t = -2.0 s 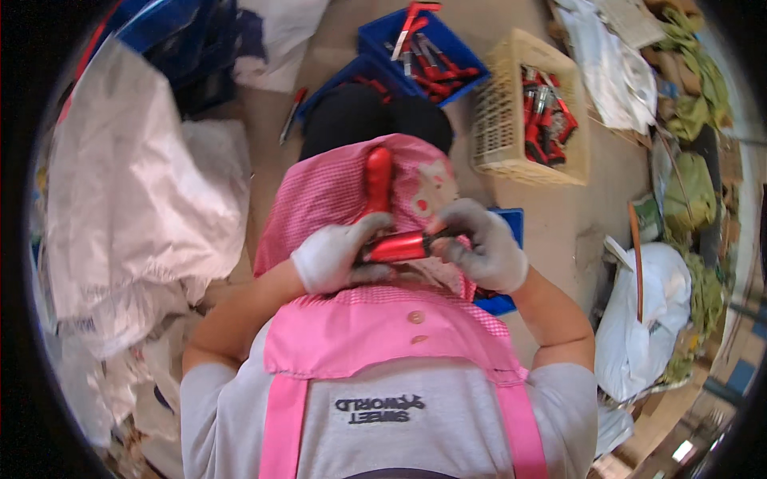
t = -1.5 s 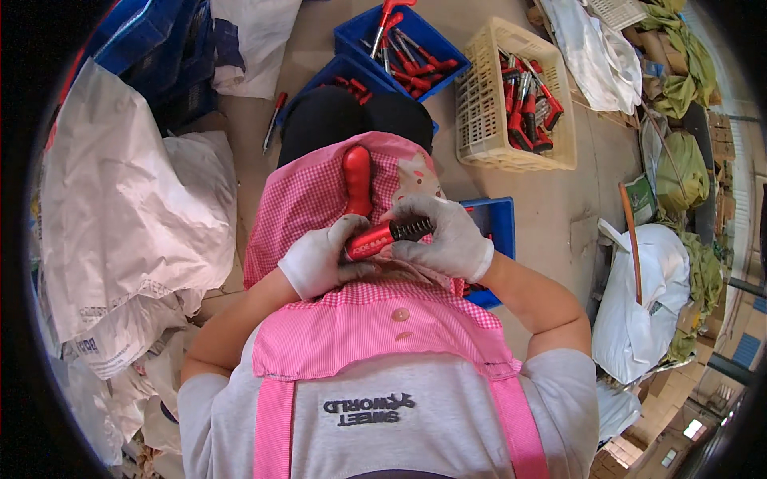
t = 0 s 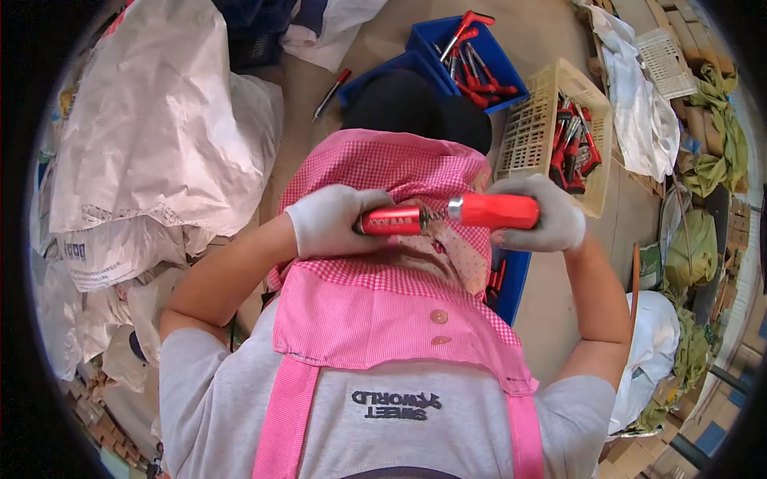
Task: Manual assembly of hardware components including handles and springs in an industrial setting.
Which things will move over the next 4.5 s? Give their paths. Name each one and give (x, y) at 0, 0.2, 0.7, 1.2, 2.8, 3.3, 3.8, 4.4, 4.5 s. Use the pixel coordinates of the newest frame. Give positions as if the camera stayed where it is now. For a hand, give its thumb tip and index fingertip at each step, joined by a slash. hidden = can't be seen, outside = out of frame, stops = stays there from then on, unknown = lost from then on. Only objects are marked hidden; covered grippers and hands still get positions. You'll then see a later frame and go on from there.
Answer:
red and black pistol-grip handle: (497, 212) (463, 246) (463, 226) (480, 217) (466, 211) (459, 221) (494, 172) hidden hidden
chrome tool barrel: (358, 224) (364, 248) (301, 219) (367, 253) (294, 119) outside (473, 13) hidden hidden
red metal sleeve: (392, 222) (394, 247) (398, 226) (398, 257) (404, 167) (449, 124) (485, 112) hidden hidden
left hand: (381, 242)/(389, 209) (386, 279)/(399, 261) (379, 243)/(381, 217) (372, 278)/(391, 269) (371, 153)/(385, 136) outside (494, 28)/(514, 40) (469, 94)/(478, 83) (474, 98)/(483, 88)
right hand: (496, 244)/(488, 210) (473, 247)/(461, 229) (455, 259)/(439, 242) (468, 245)/(456, 237) (456, 174)/(438, 171) (450, 181)/(459, 144) (476, 172)/(483, 144) (484, 89)/(489, 89) (468, 81)/(473, 83)

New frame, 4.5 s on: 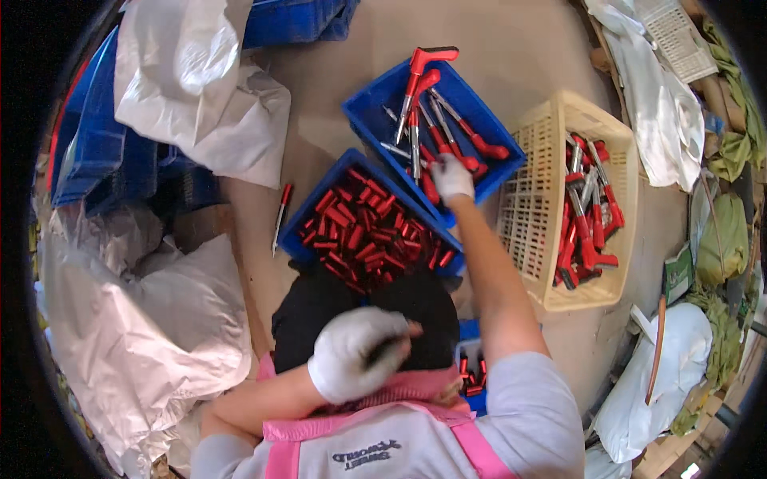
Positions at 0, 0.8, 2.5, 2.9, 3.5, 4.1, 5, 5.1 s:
red and black pistol-grip handle: (448, 168) (374, 78) (434, 401) (482, 425) (423, 439) (386, 426) stops
chrome tool barrel: hidden (403, 355) (333, 435) (262, 454) (319, 460) (329, 453) (294, 418) (315, 420)
red metal sleeve: hidden (372, 265) (368, 437) (355, 465) (350, 458) (355, 463) hidden hidden
left hand: (400, 345)/(411, 331) (411, 337)/(405, 294) (339, 444)/(342, 432) (332, 462)/(332, 459) (353, 478)/(347, 463) (361, 472)/(359, 436) (304, 450)/(308, 410) (326, 447)/(324, 411)
right hand: (435, 164)/(443, 159) (403, 375)/(413, 328) (403, 459)/(391, 456) outside/(408, 441) outside outside/(354, 463) (447, 266)/(450, 258) (420, 240)/(419, 230)

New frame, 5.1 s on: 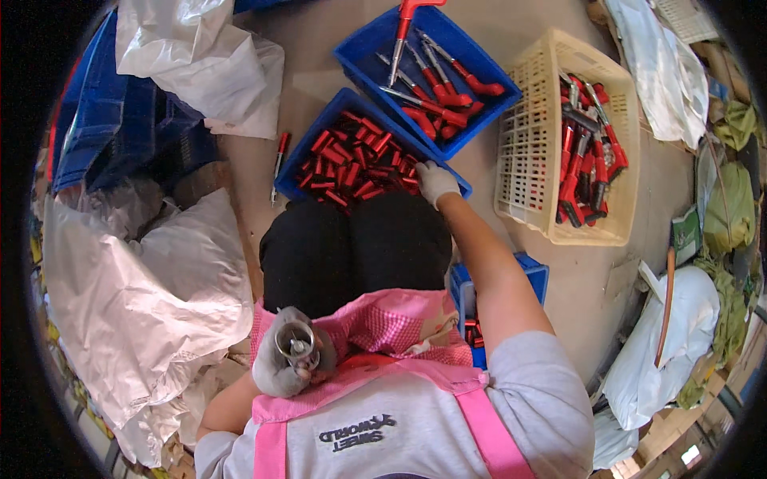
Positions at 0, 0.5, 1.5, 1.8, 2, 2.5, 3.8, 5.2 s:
red and black pistol-grip handle: (366, 360) (366, 360) (366, 360) (366, 360) (366, 360) (366, 360) (389, 362) (400, 430)
chrome tool barrel: (297, 345) (314, 322) (310, 402) (318, 405) (319, 405) (312, 420) (264, 396) (255, 386)
red metal sleeve: hidden (452, 179) (373, 388) (401, 399) (400, 388) (369, 419) (278, 360) (340, 392)
left hand: (307, 377)/(309, 337) (317, 354)/(324, 326) (319, 410)/(333, 397) (330, 418)/(345, 399) (334, 420)/(348, 397) (347, 421)/(358, 412) (292, 388)/(286, 356) (316, 395)/(314, 384)
right hand: (420, 177)/(419, 168) (459, 187)/(459, 156) (391, 414)/(380, 368) (390, 413)/(392, 377) (389, 402)/(389, 369) (369, 450)/(361, 393) (387, 386)/(381, 357) (380, 428)/(371, 421)

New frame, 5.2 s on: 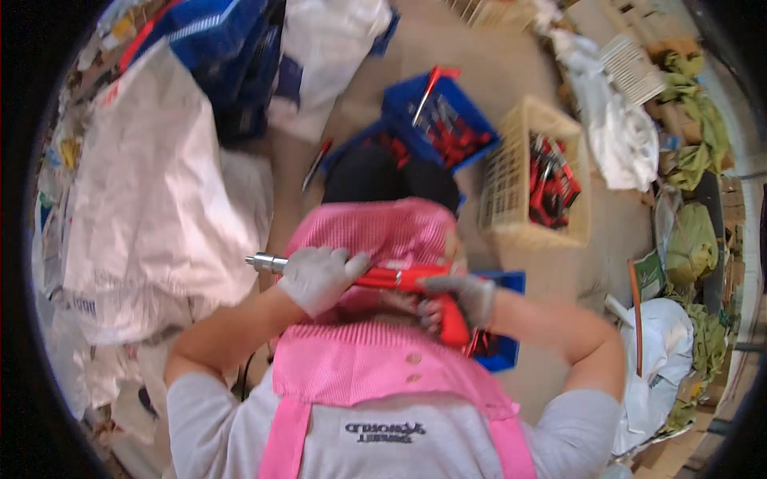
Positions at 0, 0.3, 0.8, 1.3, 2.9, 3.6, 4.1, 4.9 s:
red and black pistol-grip handle: (440, 297) (455, 255) (430, 293) (436, 290) hidden hidden hidden hidden
chrome tool barrel: (288, 266) (289, 253) (261, 175) (303, 69) hidden hidden hidden hidden
red metal sleeve: (376, 278) (375, 246) (362, 231) (379, 199) hidden hidden hidden hidden
red and black pistol-grip handle: hidden hidden hidden hidden (451, 154) (491, 218) (481, 277) (470, 273)
chrome tool barrel: hidden hidden hidden hidden (432, 117) (334, 169) (301, 186) (291, 186)
red metal sleeve: hidden hidden hidden hidden (439, 131) (434, 207) (403, 238) (398, 237)
left hand: (349, 285)/(354, 266) (356, 256)/(362, 236) (333, 209)/(342, 200) (323, 99)/(357, 76) (417, 140)/(421, 126) (423, 189)/(427, 178) (382, 234)/(384, 222) (369, 228)/(370, 217)
right hand: (426, 283)/(411, 291) (464, 216)/(450, 194) (413, 255)/(397, 252) (416, 243)/(380, 215) (443, 164)/(445, 159) (479, 226)/(474, 201) (451, 216)/(433, 229) (435, 251)/(406, 252)

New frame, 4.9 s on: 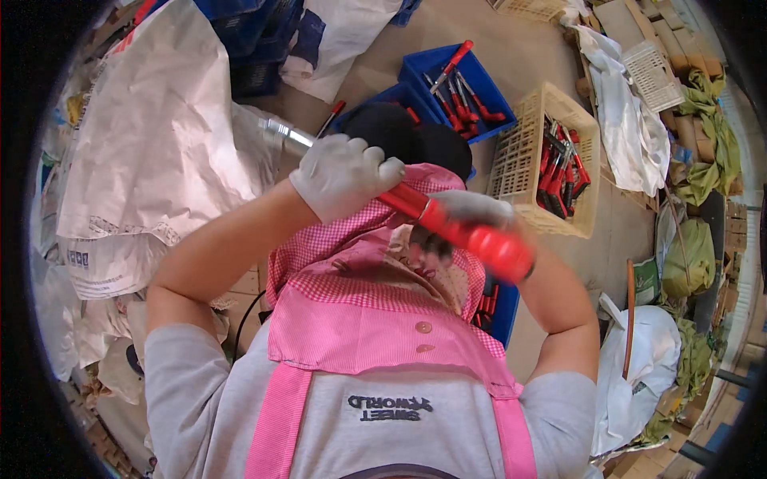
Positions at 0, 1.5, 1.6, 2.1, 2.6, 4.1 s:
red and black pistol-grip handle: (479, 239) (427, 239) stops
chrome tool barrel: (300, 143) (390, 217) (390, 216) (310, 197) (311, 280) (400, 220)
red metal sleeve: (405, 200) (458, 172) (518, 157) hidden hidden hidden
black coil spring: hidden hidden (441, 171) (388, 88) (389, 153) (461, 184)
left hand: (382, 180)/(384, 169) (395, 235)/(398, 196) (393, 229)/(399, 195) (375, 121)/(384, 135) (378, 151)/(388, 151) (404, 215)/(410, 201)
right hand: (450, 208)/(418, 209) (456, 170)/(467, 136) (523, 152)/(534, 129) (474, 264)/(490, 267) (431, 164)/(426, 157) (537, 172)/(518, 136)

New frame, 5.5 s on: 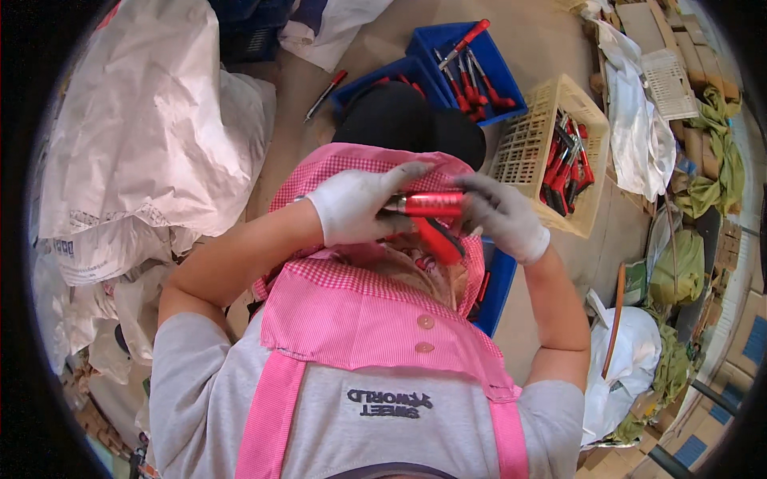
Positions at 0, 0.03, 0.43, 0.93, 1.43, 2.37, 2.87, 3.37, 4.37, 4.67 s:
red and black pistol-grip handle: (440, 241) (440, 241) (449, 207) (464, 258) (469, 242) (488, 194) (466, 190) (471, 214) (570, 140) (570, 140)
chrome tool barrel: (391, 204) (387, 204) (338, 186) (352, 247) (354, 261) (340, 214) (332, 23) (395, 17) (583, 108) (583, 108)
red metal sleeve: (434, 205) (430, 202) (375, 171) (390, 255) (389, 268) (382, 222) (430, 133) (473, 136) (576, 126) (576, 126)
black coil spring: (468, 196) (468, 196) (424, 148) hidden hidden hidden hidden hidden hidden hidden
left hand: (403, 225)/(419, 181) (402, 226)/(419, 179) (374, 197)/(373, 159) (374, 287)/(384, 251) (377, 304)/(382, 281) (358, 232)/(362, 209) (391, 7)/outside (475, 25)/(488, 39) (473, 87)/(473, 89) (478, 83)/(479, 86)
right hand: (470, 201)/(454, 182) (473, 193)/(453, 181) (444, 230)/(454, 199) (471, 286)/(459, 248) (464, 263)/(448, 255) (452, 228)/(440, 217) (431, 188)/(467, 150) (505, 196)/(464, 167) (471, 105)/(476, 96) (484, 95)/(490, 93)

